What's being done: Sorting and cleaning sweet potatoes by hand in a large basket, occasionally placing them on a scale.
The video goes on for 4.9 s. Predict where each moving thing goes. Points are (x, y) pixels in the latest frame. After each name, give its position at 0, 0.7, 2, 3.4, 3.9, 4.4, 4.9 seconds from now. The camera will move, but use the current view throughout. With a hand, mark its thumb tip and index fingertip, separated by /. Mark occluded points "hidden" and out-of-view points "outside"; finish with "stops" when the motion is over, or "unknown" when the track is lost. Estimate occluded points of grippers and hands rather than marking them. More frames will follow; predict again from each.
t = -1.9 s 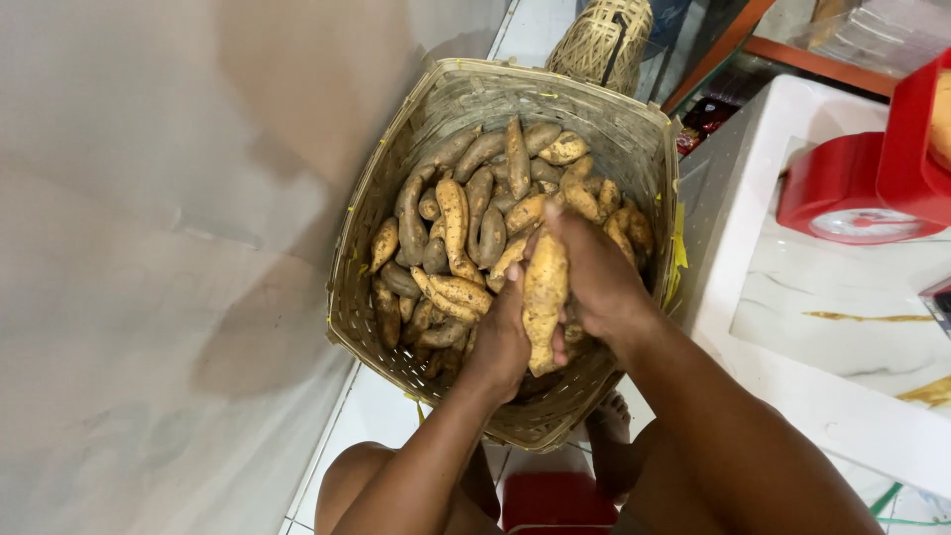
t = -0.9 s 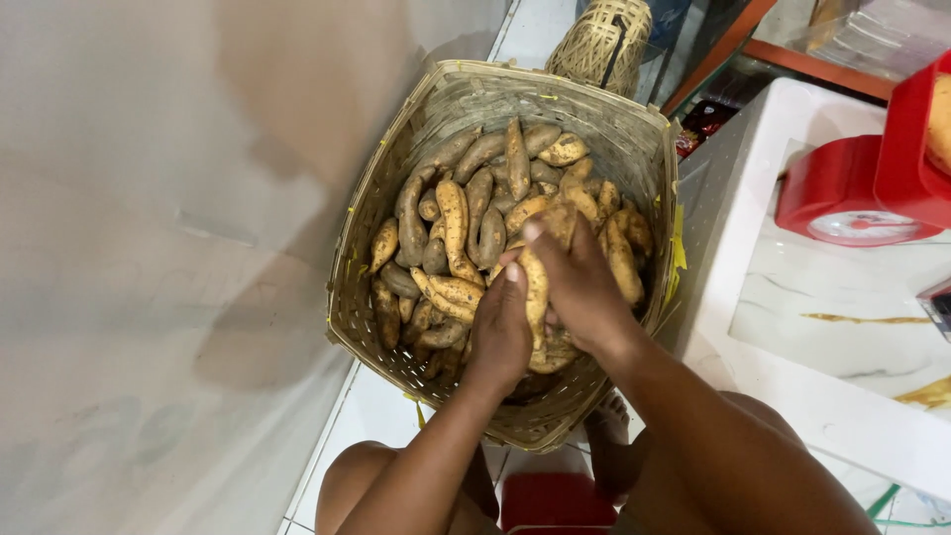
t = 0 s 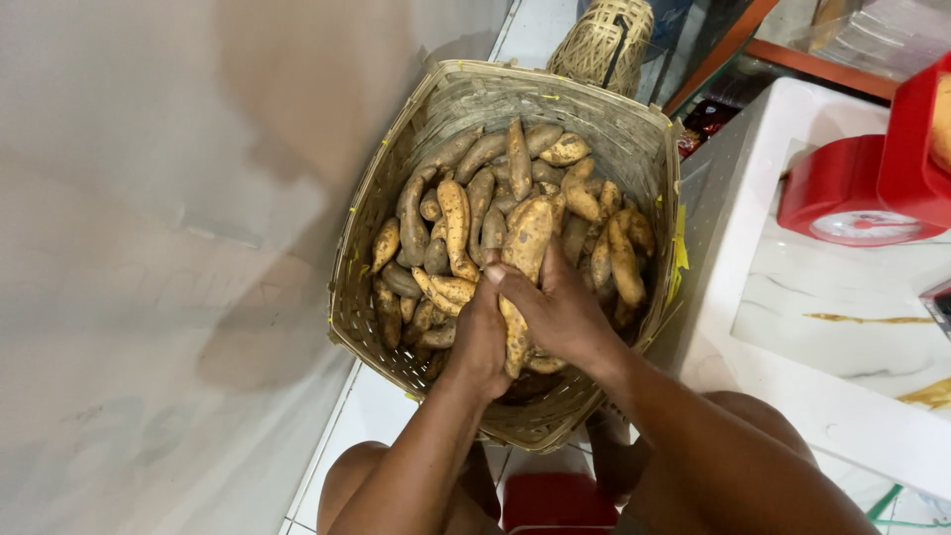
large yellow sweet potato with dark patches: (522, 279) (539, 281) (467, 288) (466, 309) (469, 310) (469, 296) (457, 276)
left hand: (497, 262)/(541, 286) (524, 275)/(547, 280) (472, 238)/(461, 242) (448, 252)/(446, 274) (470, 279)/(474, 283) (495, 293)/(495, 284) (494, 264)/(488, 251)
right hand: (501, 272)/(539, 216) (542, 226)/(503, 245) (487, 339)/(500, 300) (491, 375)/(485, 363) (485, 363)/(489, 350) (487, 385)/(493, 368) (491, 343)/(489, 321)

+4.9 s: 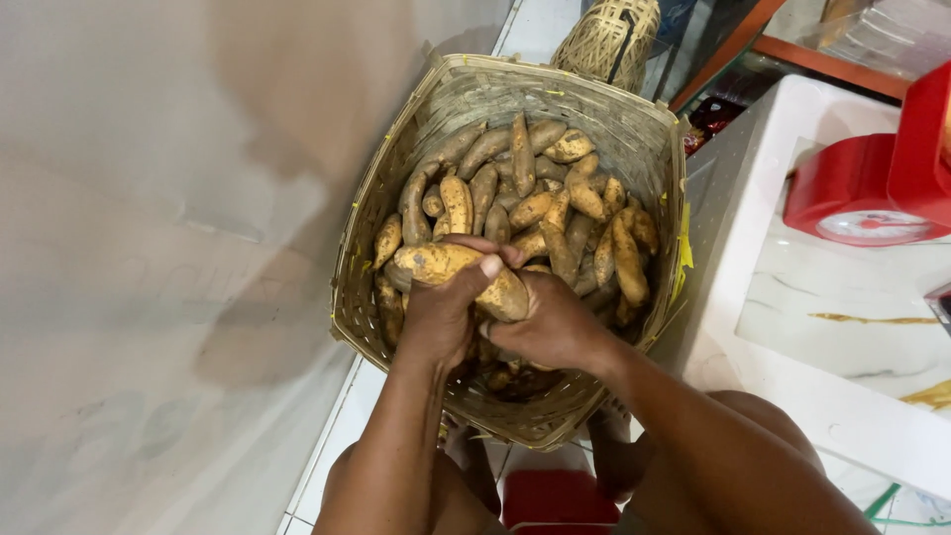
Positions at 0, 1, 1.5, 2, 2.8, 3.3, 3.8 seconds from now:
large yellow sweet potato with dark patches: (464, 275) (466, 253) (480, 268) (466, 288) (474, 297) (530, 217) (854, 90)
left hand: (501, 264)/(495, 250) (513, 265)/(490, 254) (540, 339)/(541, 286) (465, 233)/(472, 255) (431, 262)/(428, 255) (557, 415)/(543, 398) (530, 409)/(519, 404)
right hand: (496, 343)/(494, 320) (492, 331)/(507, 304) (489, 376)/(498, 360) (499, 355)/(512, 320) (522, 355)/(518, 308) (545, 273)/(562, 256) (913, 191)/(865, 167)

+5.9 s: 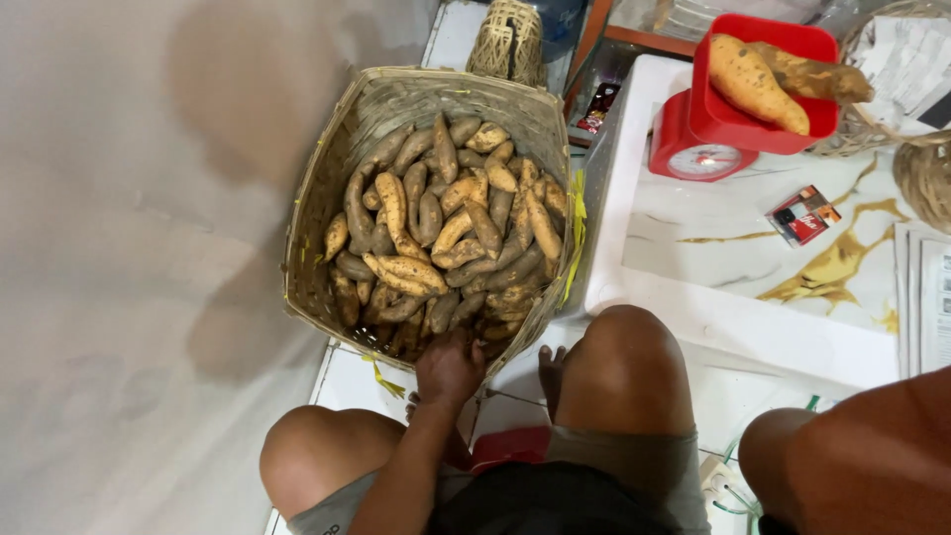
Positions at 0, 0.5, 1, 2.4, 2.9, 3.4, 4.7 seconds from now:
slender yellow-brown sweet potato: (484, 227) (484, 227) (484, 227) (484, 227) (484, 227) (470, 227) (425, 221)
left hand: (479, 345)/(466, 346) (474, 340)/(460, 337) (480, 348)/(473, 329) (492, 358)/(491, 313) (493, 353)/(495, 318) (499, 357)/(493, 321) (380, 246)/(413, 241)

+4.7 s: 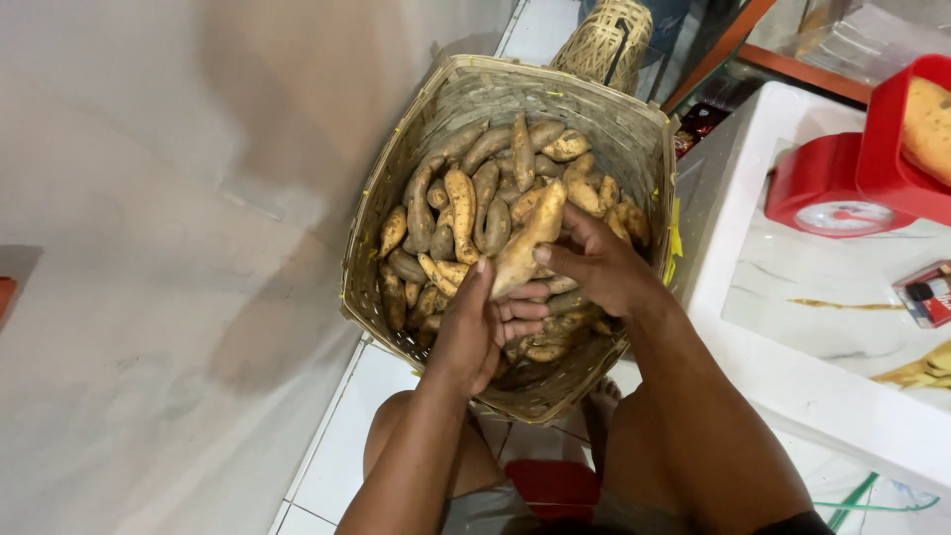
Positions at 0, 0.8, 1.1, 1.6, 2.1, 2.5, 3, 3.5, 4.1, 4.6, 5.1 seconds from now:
slender yellow-brown sweet potato: (529, 241) (522, 254) (528, 262) (536, 262) (521, 257) (522, 254) (522, 249) (527, 248) (526, 250) (524, 268) (514, 269)
left hand: (479, 263)/(508, 259) (499, 255)/(530, 284) (507, 257)/(536, 293) (513, 265)/(535, 289) (528, 270)/(521, 267) (530, 266)/(531, 267) (522, 265)/(526, 267) (529, 267)/(530, 253) (516, 266)/(522, 251) (510, 257)/(529, 242) (487, 246)/(530, 264)
right hand: (534, 252)/(529, 210) (537, 202)/(509, 222) (527, 214)/(509, 243) (535, 196)/(504, 249) (527, 212)/(507, 241) (513, 221)/(506, 245) (510, 223)/(495, 242) (523, 213)/(508, 238) (535, 210)/(511, 235) (519, 224)/(504, 230) (503, 243)/(504, 238)

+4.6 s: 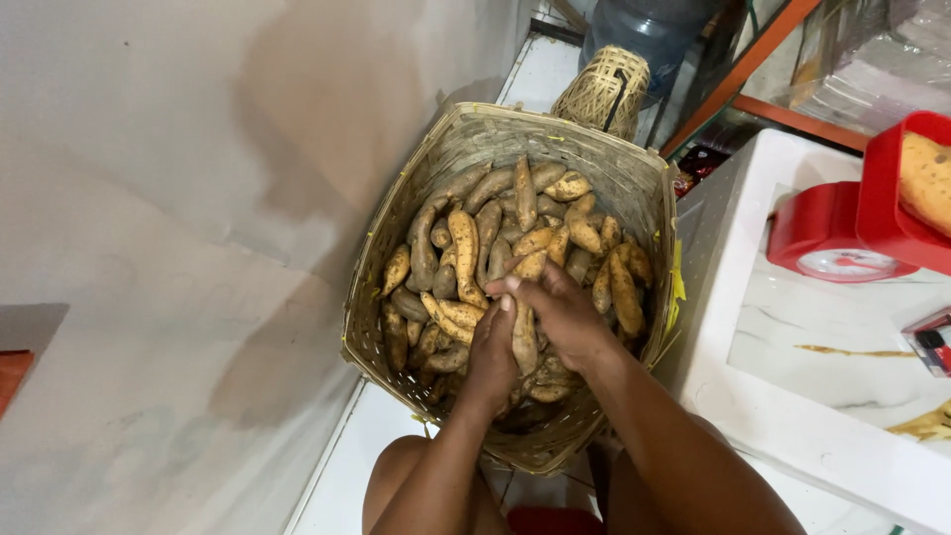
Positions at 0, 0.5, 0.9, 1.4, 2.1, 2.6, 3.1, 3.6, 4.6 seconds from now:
slender yellow-brown sweet potato: (525, 312) (514, 313) (515, 311) (514, 316) (514, 312) (522, 310) (533, 306) (532, 313) (538, 297)
left hand: (510, 301)/(530, 284) (487, 290)/(531, 307) (497, 291)/(533, 314) (492, 293)/(534, 315) (489, 289)/(534, 312) (500, 298)/(531, 317) (523, 309)/(544, 311) (510, 306)/(540, 324) (541, 324)/(545, 315)
right hand: (519, 267)/(504, 272) (503, 286)/(504, 280) (514, 266)/(503, 273) (513, 276)/(511, 285) (522, 267)/(513, 281) (510, 266)/(505, 278) (508, 280)/(507, 279) (519, 266)/(514, 284) (530, 248)/(516, 286)

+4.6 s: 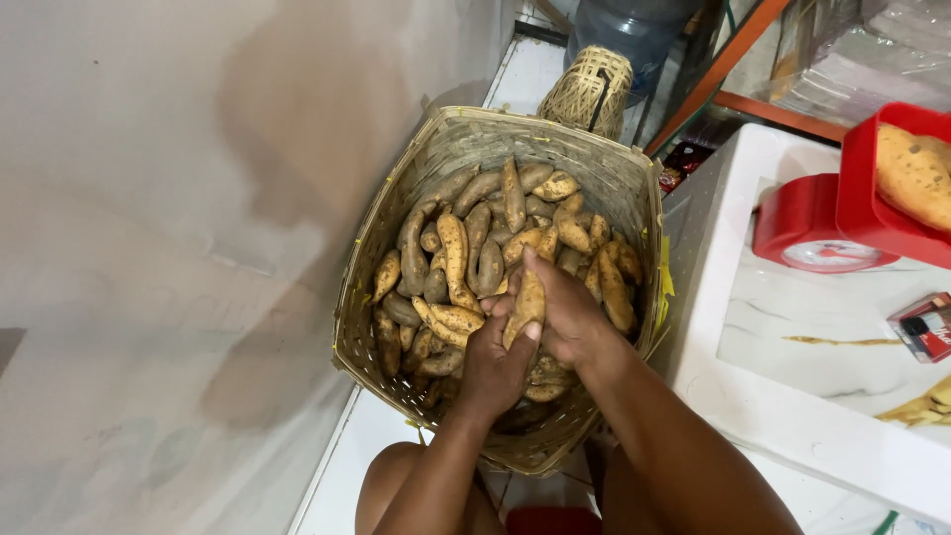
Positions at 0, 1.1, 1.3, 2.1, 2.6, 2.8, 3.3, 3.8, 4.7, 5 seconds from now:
slender yellow-brown sweet potato: (528, 300) (526, 300) (517, 300) (517, 302) (520, 304) (516, 296) (517, 301) (513, 304) (512, 311) (509, 318)
left hand: (531, 327)/(536, 318) (532, 321)/(527, 311) (527, 319)/(525, 312) (519, 317)/(523, 304) (507, 306)/(518, 303) (519, 311)/(516, 300) (533, 326)/(520, 321) (518, 315)/(522, 298) (492, 306)/(520, 316) (492, 303)/(524, 314)
right hand: (518, 252)/(505, 290) (527, 247)/(501, 280) (498, 278)/(498, 268) (517, 256)/(504, 286) (497, 272)/(500, 289) (539, 239)/(498, 276) (533, 249)/(512, 277) (517, 254)/(492, 289) (519, 252)/(492, 295) (500, 271)/(489, 270)

